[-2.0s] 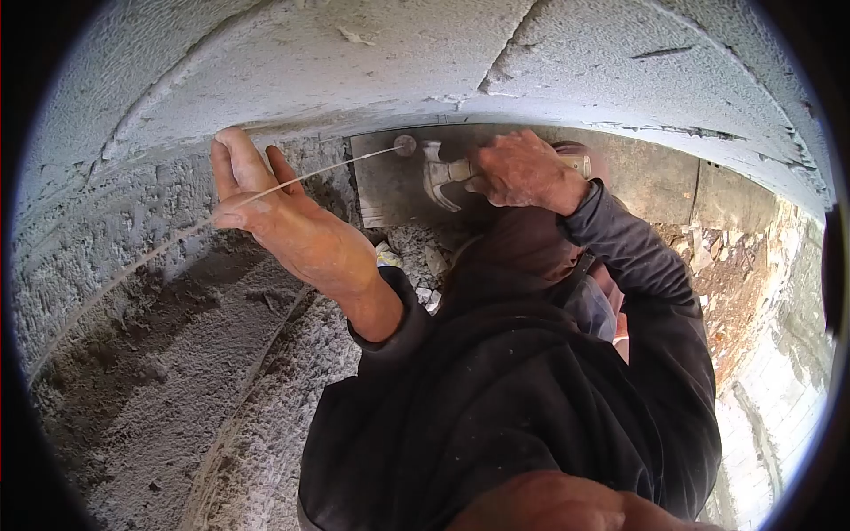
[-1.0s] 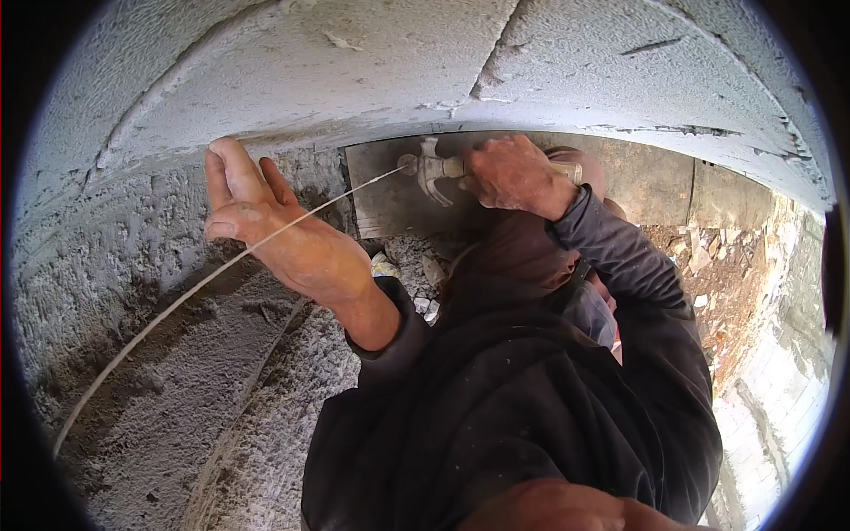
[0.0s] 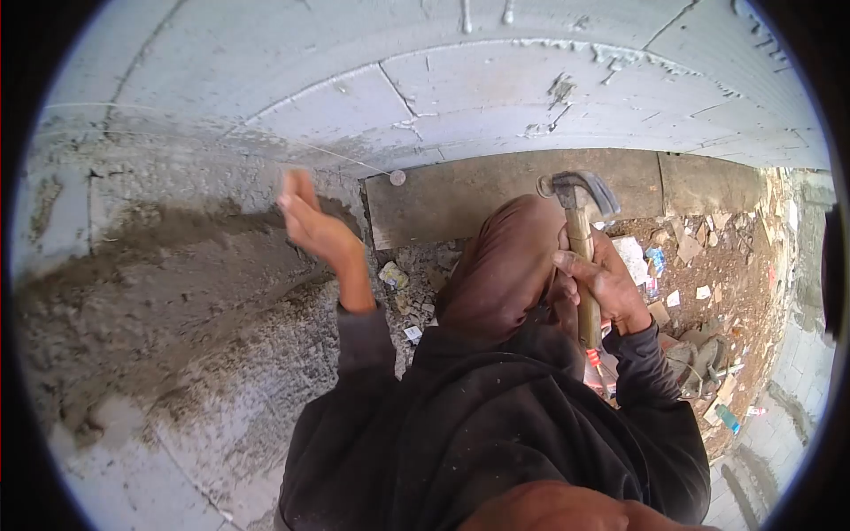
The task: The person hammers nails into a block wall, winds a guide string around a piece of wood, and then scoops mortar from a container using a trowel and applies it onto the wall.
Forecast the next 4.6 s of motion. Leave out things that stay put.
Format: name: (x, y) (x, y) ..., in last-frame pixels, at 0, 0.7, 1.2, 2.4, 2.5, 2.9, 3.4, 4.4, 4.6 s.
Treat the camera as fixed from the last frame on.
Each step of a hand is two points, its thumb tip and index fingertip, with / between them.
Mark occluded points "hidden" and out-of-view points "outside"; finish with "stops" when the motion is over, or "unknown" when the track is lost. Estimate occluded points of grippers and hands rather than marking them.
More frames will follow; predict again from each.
claw hammer with wooden handle: (580, 239) outside hidden hidden hidden hidden hidden hidden hidden
left hand: (286, 194)/(299, 169) (660, 506)/(716, 468) unknown
right hand: (554, 258)/(564, 255) outside/(735, 501) unknown

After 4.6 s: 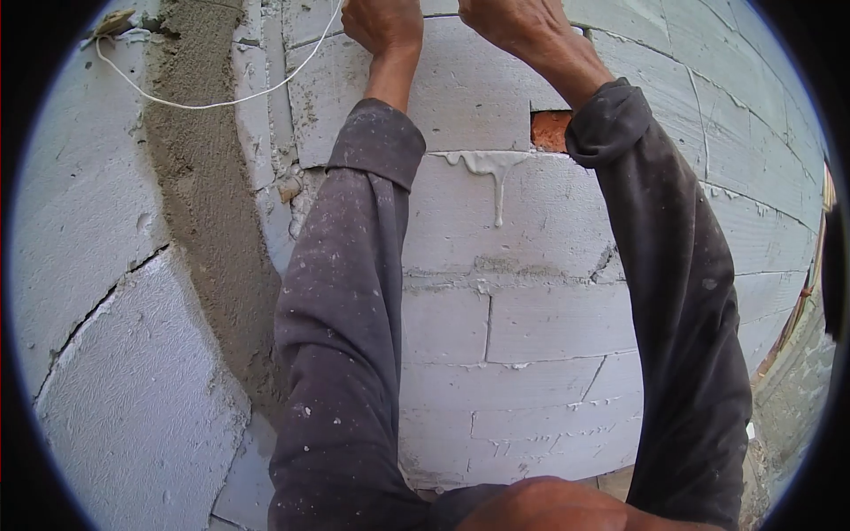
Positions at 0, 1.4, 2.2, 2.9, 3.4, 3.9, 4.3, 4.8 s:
left hand: outside (480, 187)/(479, 181) (476, 187)/(474, 181) (474, 189)/(472, 181) (471, 193)/(470, 183) (472, 197)/(469, 187) stops

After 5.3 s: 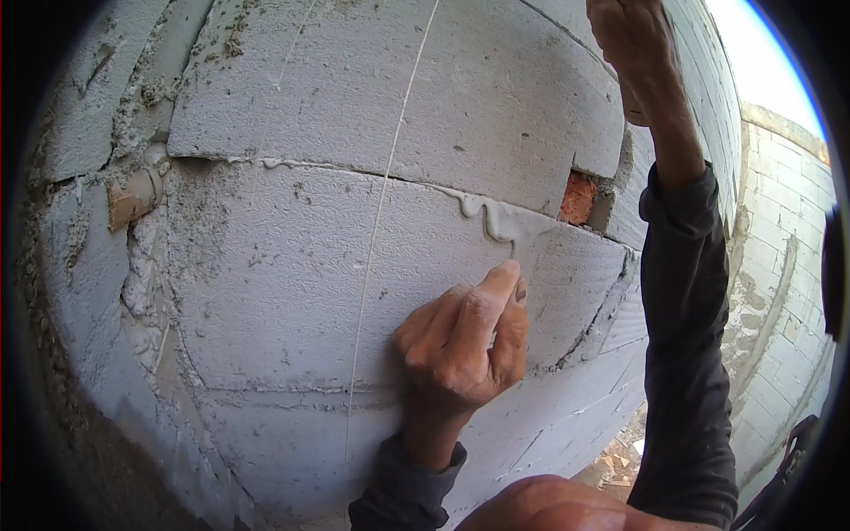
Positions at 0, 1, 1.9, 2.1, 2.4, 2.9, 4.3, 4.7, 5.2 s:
claw hammer with wooden handle: (631, 104) (619, 265) (732, 160) (725, 139) (694, 137) (733, 95) hidden hidden hidden
small metal nail: hidden hidden (682, 142) (678, 92) outside hidden hidden hidden hidden
left hand: (506, 284)/(509, 268) (617, 388)/(511, 217) (684, 150)/(658, 111) (681, 101)/(658, 75) outside outside (580, 5)/outside (510, 365)/(478, 327) (497, 368)/(467, 334)
right hand: outside (586, 312)/(565, 292) (718, 138)/(693, 133) (715, 102)/(685, 98) (704, 135)/(664, 134) (744, 104)/(726, 78) outside outside outside

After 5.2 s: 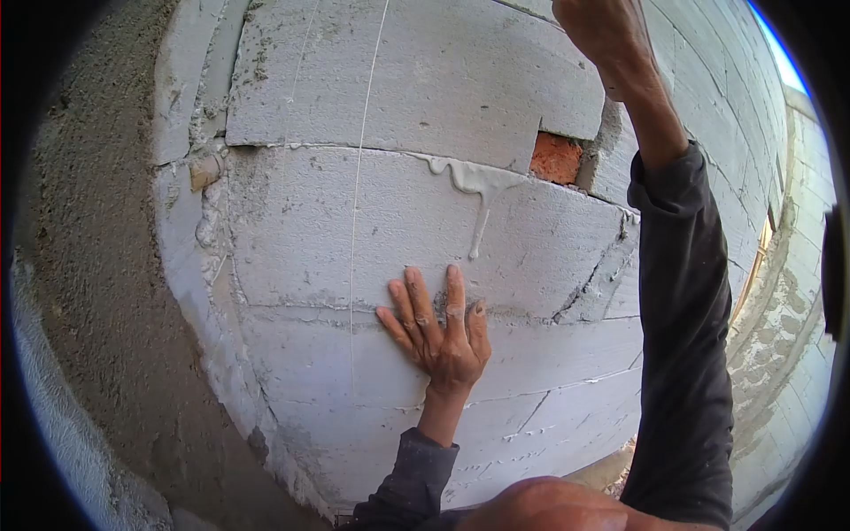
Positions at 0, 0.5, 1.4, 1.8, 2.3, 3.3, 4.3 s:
claw hammer with wooden handle: hidden (587, 64) (583, 70) (580, 80) (582, 77) (588, 74) (699, 208)
right hand: outside outside outside outside outside outside (697, 233)/(690, 194)

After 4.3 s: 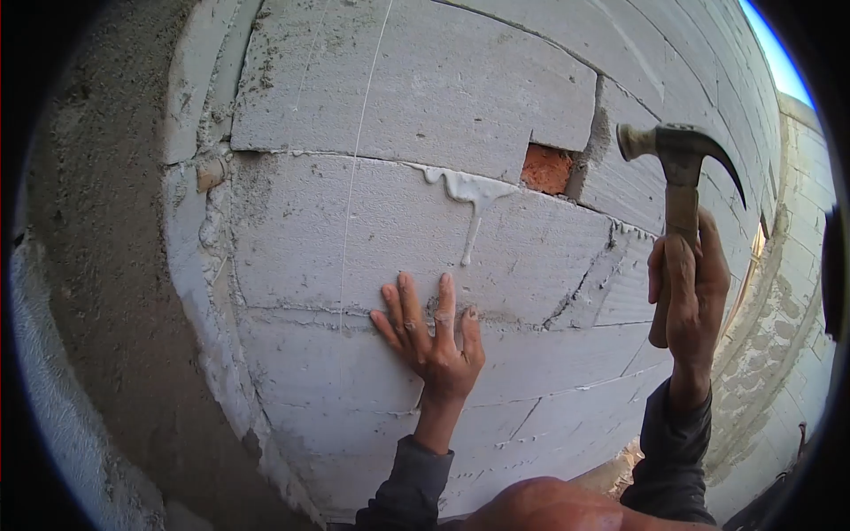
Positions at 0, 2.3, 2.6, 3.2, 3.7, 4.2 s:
small metal nail: hidden hidden hidden (621, 402) (583, 448) (681, 79)

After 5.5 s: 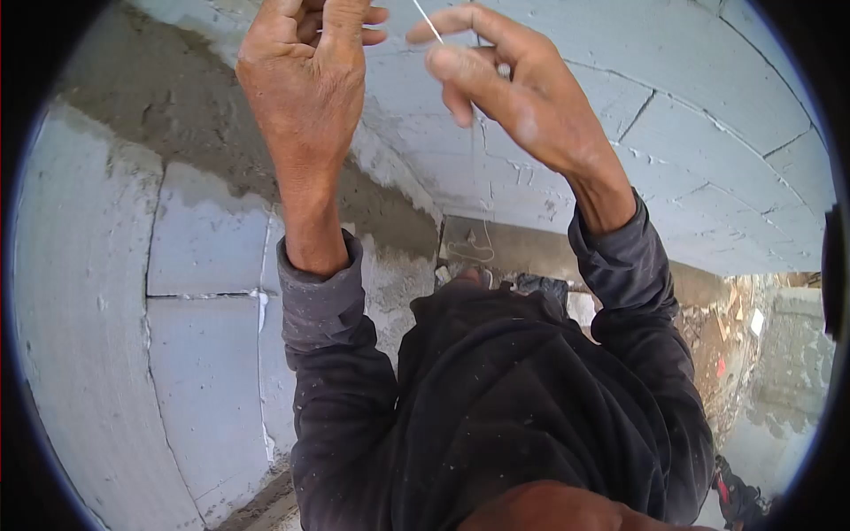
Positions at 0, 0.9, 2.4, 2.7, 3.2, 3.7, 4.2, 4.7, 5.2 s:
small wooden stick with white string: hidden (459, 161) (479, 135) (480, 137) (497, 195) (502, 182) (478, 155) (472, 140) (597, 201)
round metal plumb bob: hidden hidden hidden hidden hidden hidden hidden (614, 234) (652, 319)
left hand: outside (455, 162)/(461, 152) (491, 150)/(495, 143) (488, 151)/(487, 143) (489, 177)/(492, 171) (498, 176)/(497, 169) (494, 158)/(494, 147) (533, 147)/(528, 137) (609, 204)/(611, 198)
right hand: (451, 37)/(430, 42) (492, 170)/(490, 172) (519, 179)/(517, 183) (516, 185)/(516, 187) (517, 184)/(515, 187) (529, 185)/(524, 191) (523, 197)/(518, 200) (542, 241)/(537, 239) (598, 272)/(595, 271)

